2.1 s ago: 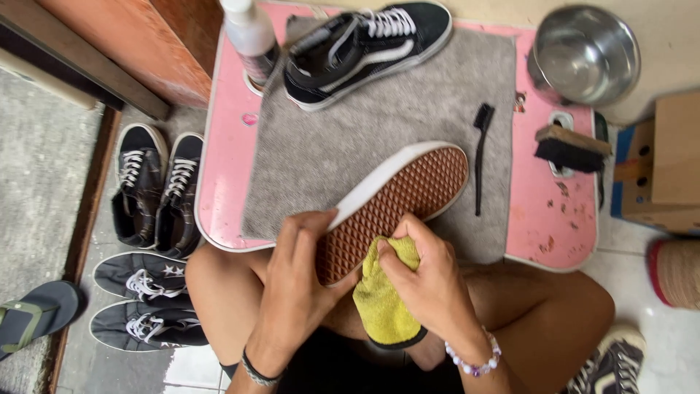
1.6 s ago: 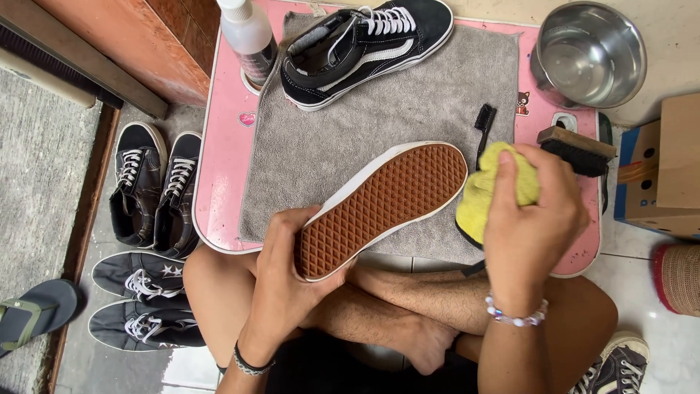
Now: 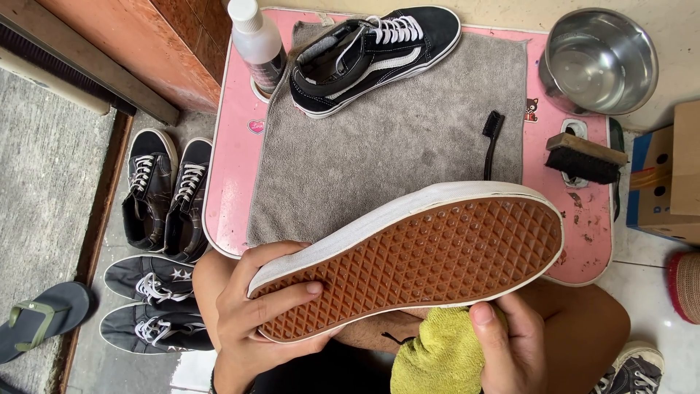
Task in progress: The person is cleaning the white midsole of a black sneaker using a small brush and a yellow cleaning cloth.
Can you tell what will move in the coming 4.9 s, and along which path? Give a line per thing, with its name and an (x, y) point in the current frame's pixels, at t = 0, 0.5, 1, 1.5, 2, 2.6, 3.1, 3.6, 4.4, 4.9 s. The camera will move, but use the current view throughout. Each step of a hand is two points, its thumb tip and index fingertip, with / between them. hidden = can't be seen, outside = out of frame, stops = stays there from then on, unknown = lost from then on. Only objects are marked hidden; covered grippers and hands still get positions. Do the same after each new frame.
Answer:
black sneaker with white stripe: (409, 259) (376, 230) (376, 237) (372, 235) (373, 235) (376, 234) (375, 233) (367, 219) (353, 219) (360, 225)
yellow and gray cleaning cloth: (440, 353) (414, 353) (397, 337) (457, 253) (394, 259) (386, 270) (410, 249) (496, 278) (516, 238) (516, 238)
small black toothbrush-style brush: (490, 151) (490, 151) (490, 151) (490, 151) (490, 151) (490, 151) (490, 151) (490, 151) (514, 160) (550, 158)
left hand: (339, 324)/(318, 287) (337, 303)/(309, 263) (346, 305)/(310, 259) (342, 300)/(311, 244) (346, 300)/(317, 244) (349, 298)/(319, 242) (349, 294)/(318, 240) (342, 285)/(294, 230) (311, 250)/(293, 221) (294, 258)/(301, 229)
right hand: (479, 317)/(465, 276) (417, 310)/(411, 272) (371, 295)/(424, 216) (474, 232)/(500, 198) (374, 261)/(382, 230) (376, 268)/(377, 239) (420, 221)/(424, 196) (530, 246)/(543, 224) (509, 187)/(521, 182) (535, 195)/(540, 187)

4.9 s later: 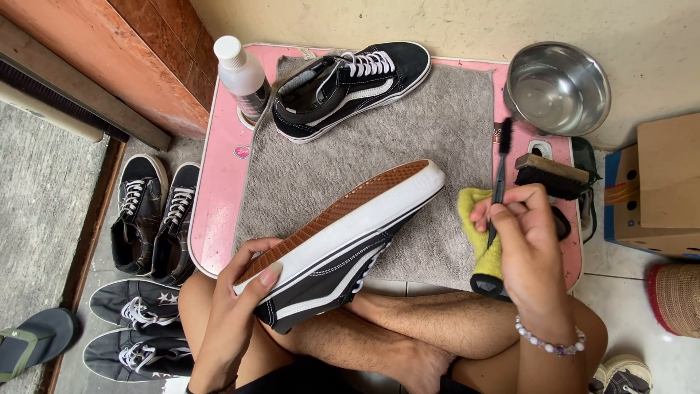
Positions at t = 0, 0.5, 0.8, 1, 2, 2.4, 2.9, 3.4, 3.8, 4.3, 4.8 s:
black sneaker with white stripe: (337, 243) (306, 259) (302, 257) (303, 256) (307, 257) (308, 255) (311, 258) stops
small black toothbrush-style brush: (500, 177) (585, 133) (563, 117) (559, 118) (574, 112) (552, 125) (523, 135) (458, 187) (449, 187) (439, 186) (436, 182)
left hand: (275, 275)/(282, 248) (258, 279)/(253, 258) (252, 268)/(253, 258) (251, 270)/(253, 257) (258, 266)/(261, 245) (257, 255)/(263, 241) (272, 266)/(266, 240) (271, 265)/(268, 247) stops
right hand: (493, 211)/(497, 204) (578, 168)/(593, 161) (578, 137)/(584, 136) (578, 135)/(582, 141) (596, 133)/(599, 137) (570, 144)/(580, 142) (534, 157)/(553, 160) (472, 179)/(488, 189) (463, 178)/(478, 189) (451, 174)/(466, 179) (449, 170)/(469, 179)

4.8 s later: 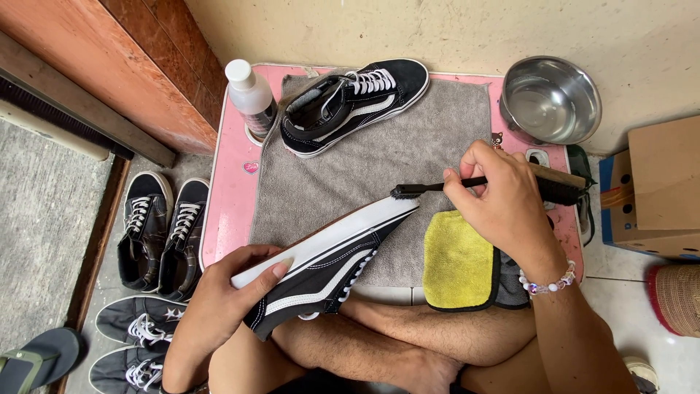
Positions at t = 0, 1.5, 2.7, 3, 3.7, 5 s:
small black toothbrush-style brush: (440, 187) (432, 206) (409, 192) (426, 189) (426, 188) (394, 201)
right hand: (450, 176)/(470, 185) (442, 204)/(451, 216) (419, 178)/(431, 179) (439, 178)/(448, 180) (437, 178)/(449, 183) (405, 190)/(419, 191)

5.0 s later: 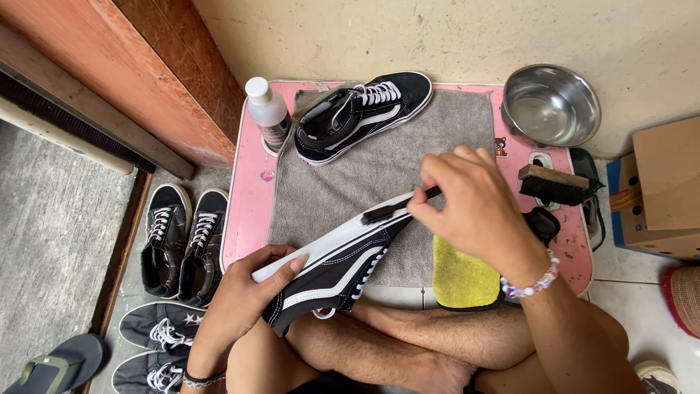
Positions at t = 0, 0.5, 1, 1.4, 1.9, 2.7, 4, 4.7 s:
small black toothbrush-style brush: (405, 204) (396, 203) (411, 195) (448, 184) (448, 185) (421, 191) (445, 187) (364, 208)
right hand: (415, 192)/(429, 193) (405, 193)/(417, 192) (423, 185)/(434, 187) (463, 181)/(471, 182) (461, 185)/(467, 185) (433, 186)/(440, 190) (462, 182)/(472, 182) (377, 188)/(390, 182)

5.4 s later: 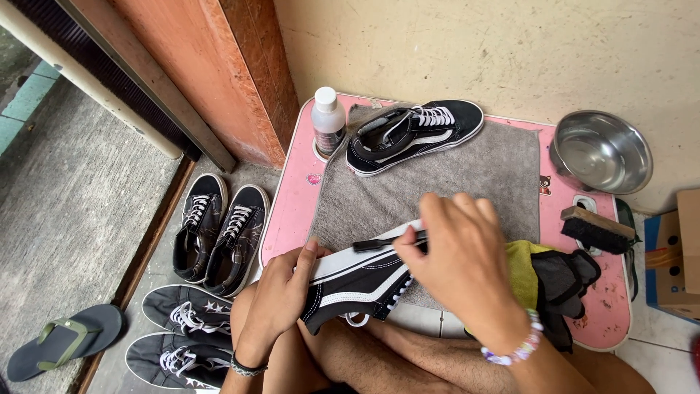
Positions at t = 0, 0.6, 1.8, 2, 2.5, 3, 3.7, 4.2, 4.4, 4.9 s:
black sneaker with white stripe: (366, 277) (370, 280) (411, 255) stops
small black toothbrush-style brush: (392, 241) (402, 245) (420, 264) (433, 255) (424, 257) (394, 279) (414, 268) (465, 235) (465, 235) (455, 242)
left hand: (316, 249)/(321, 265) (331, 259)/(329, 263) (383, 291)/(370, 248) stops
right hand: (394, 229)/(406, 225) (422, 244)/(434, 246) (448, 311)/(440, 286) (459, 305)/(448, 287) (451, 305)/(440, 282) (424, 321)/(413, 299) (443, 308)/(433, 287) (479, 277)/(478, 261) (487, 278)/(484, 257) (476, 281)/(473, 264)

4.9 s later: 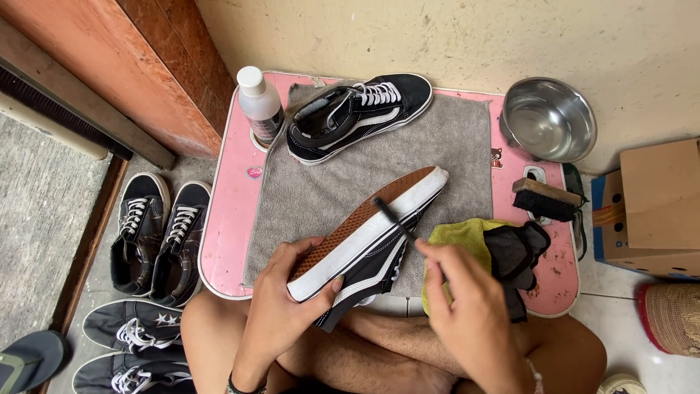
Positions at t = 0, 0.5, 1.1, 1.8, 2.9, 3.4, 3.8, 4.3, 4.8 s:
small black toothbrush-style brush: (402, 228) (432, 213) (441, 214) (428, 215) (454, 207) (432, 217) (393, 236) (369, 263) (382, 241)
right hand: (427, 266)/(422, 250) (452, 250)/(448, 228) (463, 242)/(458, 221) (452, 248)/(445, 225) (470, 239)/(465, 219) (448, 249)/(444, 230) (416, 273)/(412, 258) (391, 294)/(382, 273) (402, 276)/(399, 262)

